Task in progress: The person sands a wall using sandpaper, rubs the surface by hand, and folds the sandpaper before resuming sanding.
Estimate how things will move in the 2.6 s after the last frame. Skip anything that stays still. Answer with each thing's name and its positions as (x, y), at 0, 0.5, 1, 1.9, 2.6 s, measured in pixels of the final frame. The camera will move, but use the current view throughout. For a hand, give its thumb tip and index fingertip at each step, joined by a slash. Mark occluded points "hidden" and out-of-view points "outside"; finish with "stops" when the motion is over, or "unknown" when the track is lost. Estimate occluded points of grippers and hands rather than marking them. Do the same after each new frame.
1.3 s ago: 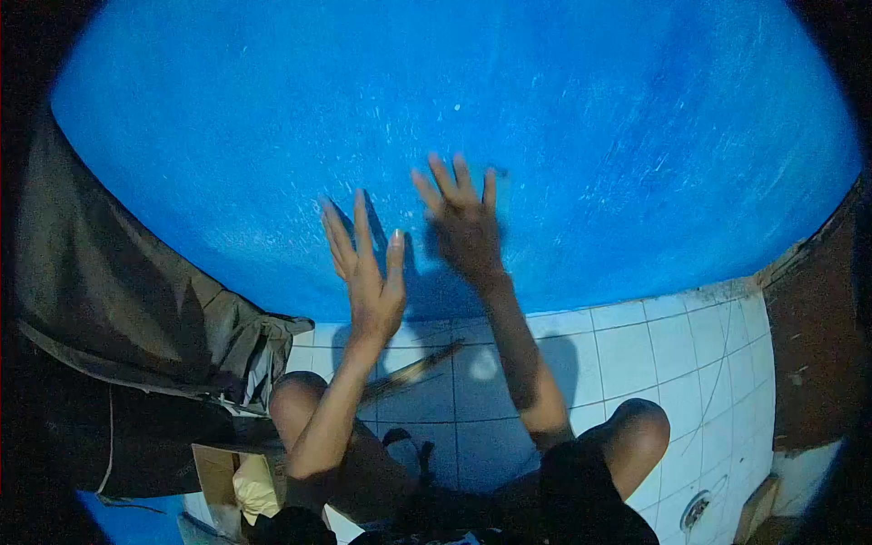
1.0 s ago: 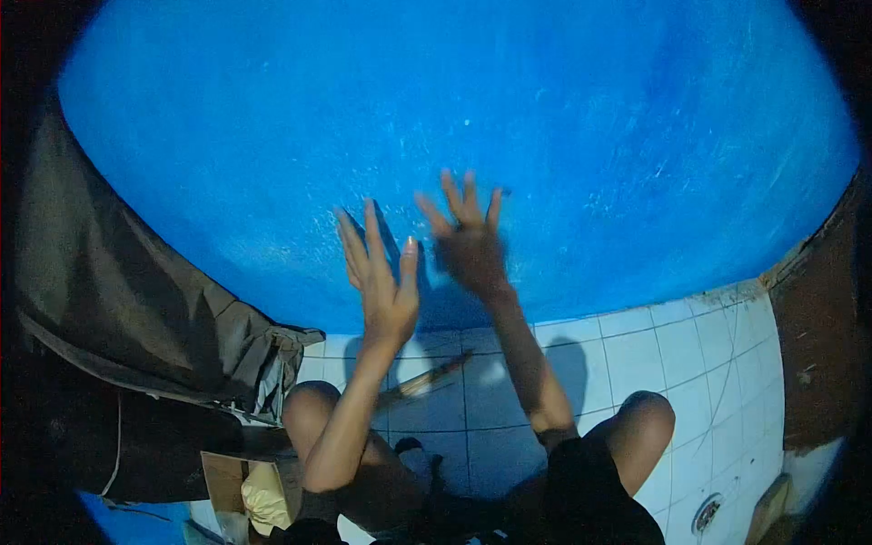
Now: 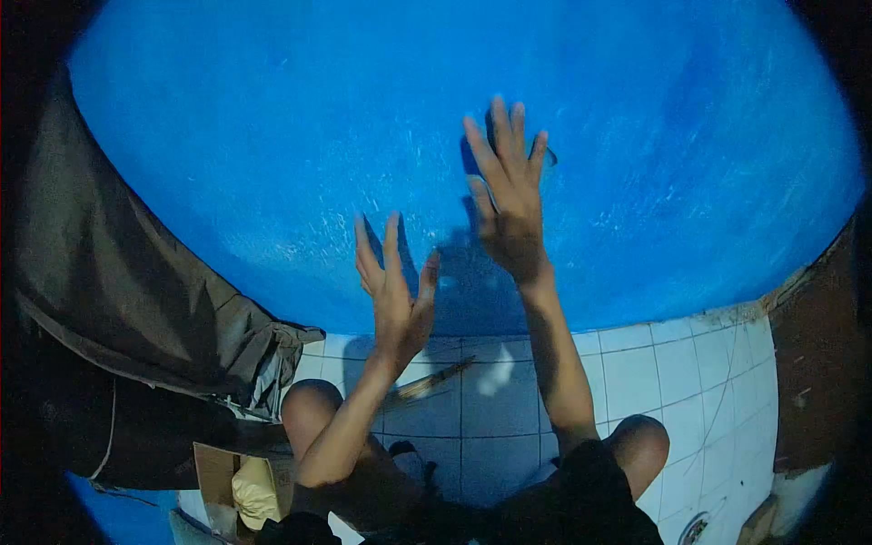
blue sandpaper piece: (507, 147) (492, 232) (483, 247) (477, 252) (522, 229)
left hand: (437, 258)/(391, 215) (443, 243)/(447, 228) (429, 249)/(442, 238) (419, 259)/(420, 235) (423, 257)/(423, 232)
right hand: (465, 178)/(462, 126) (522, 226)/(501, 220) (523, 236)/(512, 228) (516, 234)/(509, 233) (527, 239)/(544, 224)

